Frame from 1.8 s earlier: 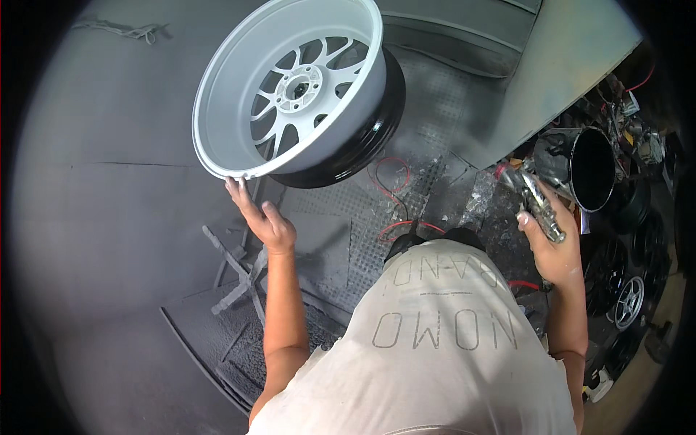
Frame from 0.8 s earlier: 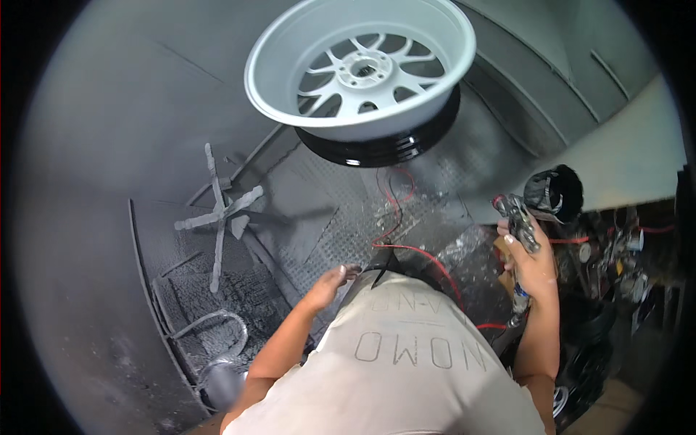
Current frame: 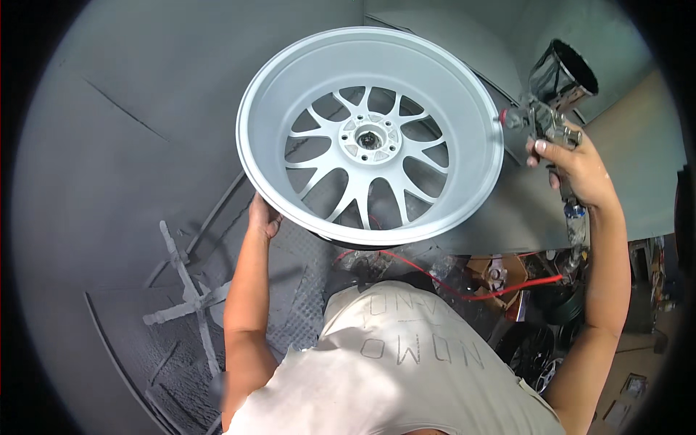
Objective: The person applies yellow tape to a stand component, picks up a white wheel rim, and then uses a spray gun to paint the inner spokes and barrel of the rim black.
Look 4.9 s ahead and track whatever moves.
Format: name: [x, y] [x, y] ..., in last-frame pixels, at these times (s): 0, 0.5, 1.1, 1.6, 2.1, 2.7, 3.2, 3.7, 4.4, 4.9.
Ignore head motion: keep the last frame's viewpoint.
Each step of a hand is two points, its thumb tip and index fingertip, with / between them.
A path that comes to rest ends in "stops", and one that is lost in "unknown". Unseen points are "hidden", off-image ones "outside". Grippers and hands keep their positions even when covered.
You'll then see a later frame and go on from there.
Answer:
spray gun with black paint cup: [547, 117] [507, 170] [520, 155] [515, 161] [516, 138] [519, 160] [522, 143] [521, 161] [502, 184] [498, 184]
left hand: [262, 185]/[277, 184] [265, 183]/[278, 182] [299, 224]/[310, 223] [329, 240]/[339, 243] [350, 242]/[355, 238] [310, 224]/[322, 225] [368, 254]/[370, 252] [343, 243]/[351, 240] [354, 257]/[351, 243] [352, 250]/[349, 238]
right hand: [537, 149]/[530, 135] [499, 200]/[493, 176] [517, 184]/[509, 165] [516, 189]/[504, 165] [515, 164]/[505, 143] [515, 189]/[510, 170] [520, 169]/[511, 147] [524, 195]/[514, 179] [511, 224]/[495, 194] [504, 219]/[498, 206]

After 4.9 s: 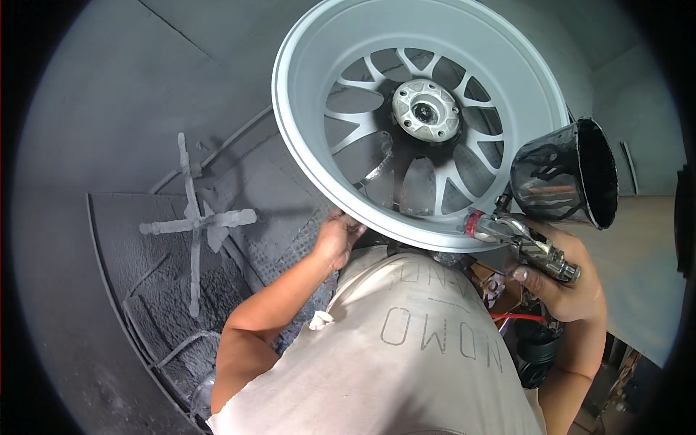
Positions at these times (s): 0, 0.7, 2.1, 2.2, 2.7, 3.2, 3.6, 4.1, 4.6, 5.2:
spray gun with black paint cup: [529, 228] [525, 222] [511, 210] [507, 204] [507, 205] [514, 201] [514, 204] [505, 210] [523, 118] [519, 160]
left hand: [356, 219]/[358, 206] [348, 215]/[348, 198] [378, 248]/[385, 237] [374, 246]/[381, 237] [361, 216]/[369, 209] [349, 210]/[356, 204] [377, 235]/[384, 229] [364, 223]/[369, 214] [318, 184]/[326, 176] [376, 244]/[381, 231]
right hand: [516, 272]/[517, 251] [512, 267]/[514, 236] [501, 254]/[496, 206] [496, 251]/[493, 203] [495, 255]/[490, 203] [503, 247]/[501, 202] [500, 250]/[501, 202] [489, 257]/[489, 201] [507, 154]/[502, 125] [510, 198]/[501, 146]

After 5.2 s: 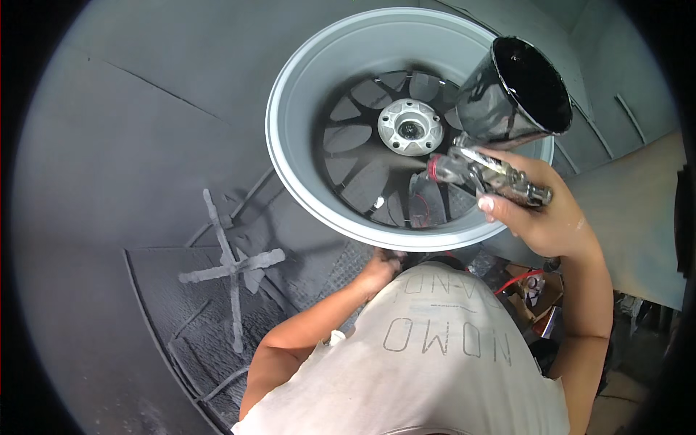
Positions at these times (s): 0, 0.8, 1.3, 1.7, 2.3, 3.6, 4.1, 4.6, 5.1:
spray gun with black paint cup: [492, 162] [491, 117] [496, 112] [516, 112] [491, 145] [522, 128] [536, 124] [532, 131] [549, 97]
left hand: [398, 265]/[402, 252] [394, 270]/[403, 262] [334, 216]/[345, 215] [335, 215]/[349, 216] [361, 230]/[372, 232] [346, 228]/[357, 226] [324, 209]/[338, 207] [341, 219]/[353, 217] [389, 259]/[395, 250]
right hand: [488, 202]/[473, 153] [482, 152]/[469, 127] [485, 145]/[474, 123] [500, 145]/[492, 111] [481, 180]/[467, 140] [509, 168]/[501, 127] [520, 165]/[511, 122] [518, 172]/[502, 128] [531, 124]/[526, 109]

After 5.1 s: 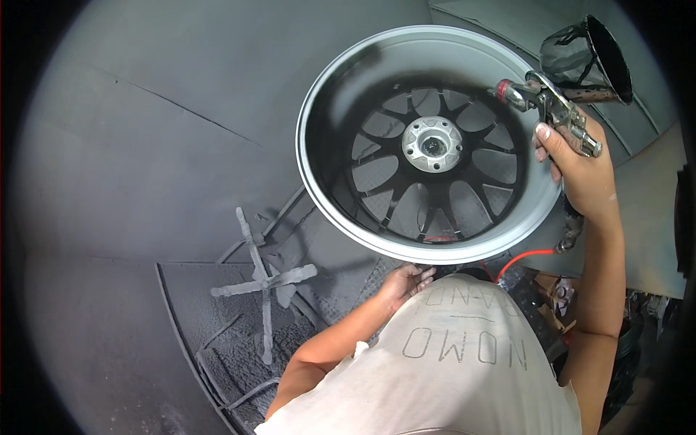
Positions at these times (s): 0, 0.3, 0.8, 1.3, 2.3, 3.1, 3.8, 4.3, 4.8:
spray gun with black paint cup: [552, 102] [531, 139] [517, 174] [525, 131] [532, 174] [533, 111] [520, 162] [541, 127] [548, 140]
left hand: [418, 271]/[424, 262] [405, 256]/[414, 252] [376, 241]/[387, 239] [384, 242]/[394, 240] [380, 238]/[389, 236] [410, 269]/[416, 258] [373, 234]/[384, 232] [409, 256]/[418, 256] [375, 238]/[385, 236]
right hand: [538, 131]/[534, 116] [527, 170]/[514, 146] [517, 205]/[500, 166] [516, 164]/[505, 137] [535, 206]/[513, 157] [526, 145]/[515, 123] [521, 195]/[502, 159] [530, 163]/[520, 137] [540, 184]/[526, 139]

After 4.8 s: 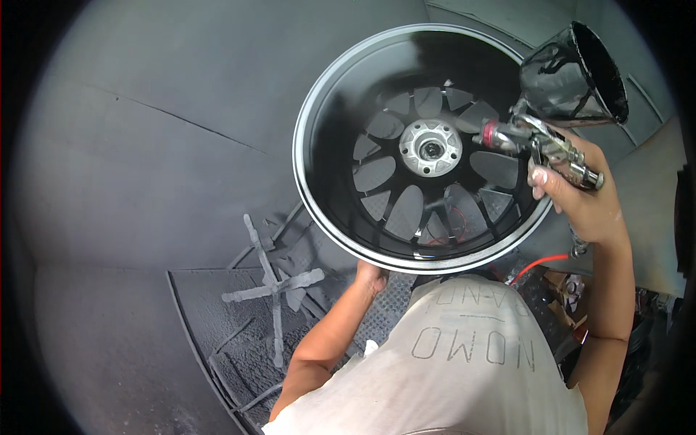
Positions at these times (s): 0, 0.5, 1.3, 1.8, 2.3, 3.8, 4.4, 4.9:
alloy wheel rim: [431, 149] [431, 150] [431, 149] [433, 148] [433, 147] [430, 146] [436, 148] [457, 142]
spray gun with black paint cup: [544, 137] [526, 136] [529, 130] [518, 175] [538, 147] [639, 77] [673, 238] [660, 275]
left hand: [380, 240]/[390, 238] [407, 249]/[420, 249] [414, 253]/[425, 251] [367, 230]/[379, 227] [367, 227]/[377, 226] [385, 246]/[393, 242] [505, 282]/[516, 270] [483, 270]/[481, 255]
right hand: [536, 184]/[521, 137] [521, 173]/[502, 129] [523, 169]/[509, 130] [517, 215]/[499, 171] [527, 194]/[520, 140] [630, 107]/[627, 98] [664, 283]/[670, 240] [655, 332]/[652, 267]

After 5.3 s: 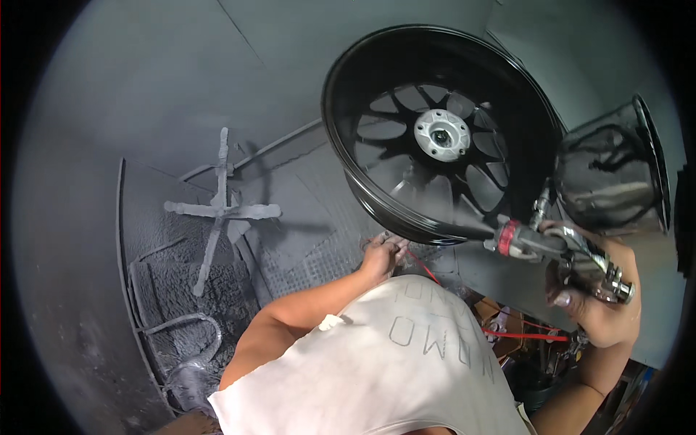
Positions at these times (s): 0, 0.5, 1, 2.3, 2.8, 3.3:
spray gun with black paint cup: [571, 240] [501, 53] [521, 66] [596, 216] [542, 144] [578, 123]
left hand: [397, 247]/[400, 231] [381, 239]/[385, 224] [368, 227]/[372, 214] [391, 254]/[401, 251] [384, 261]/[396, 257] [373, 218]/[379, 222]
right hand: [550, 302]/[564, 225] [489, 92]/[489, 84] [515, 102]/[501, 74] [581, 257]/[587, 225] [524, 176]/[523, 137] [561, 147]/[562, 120]

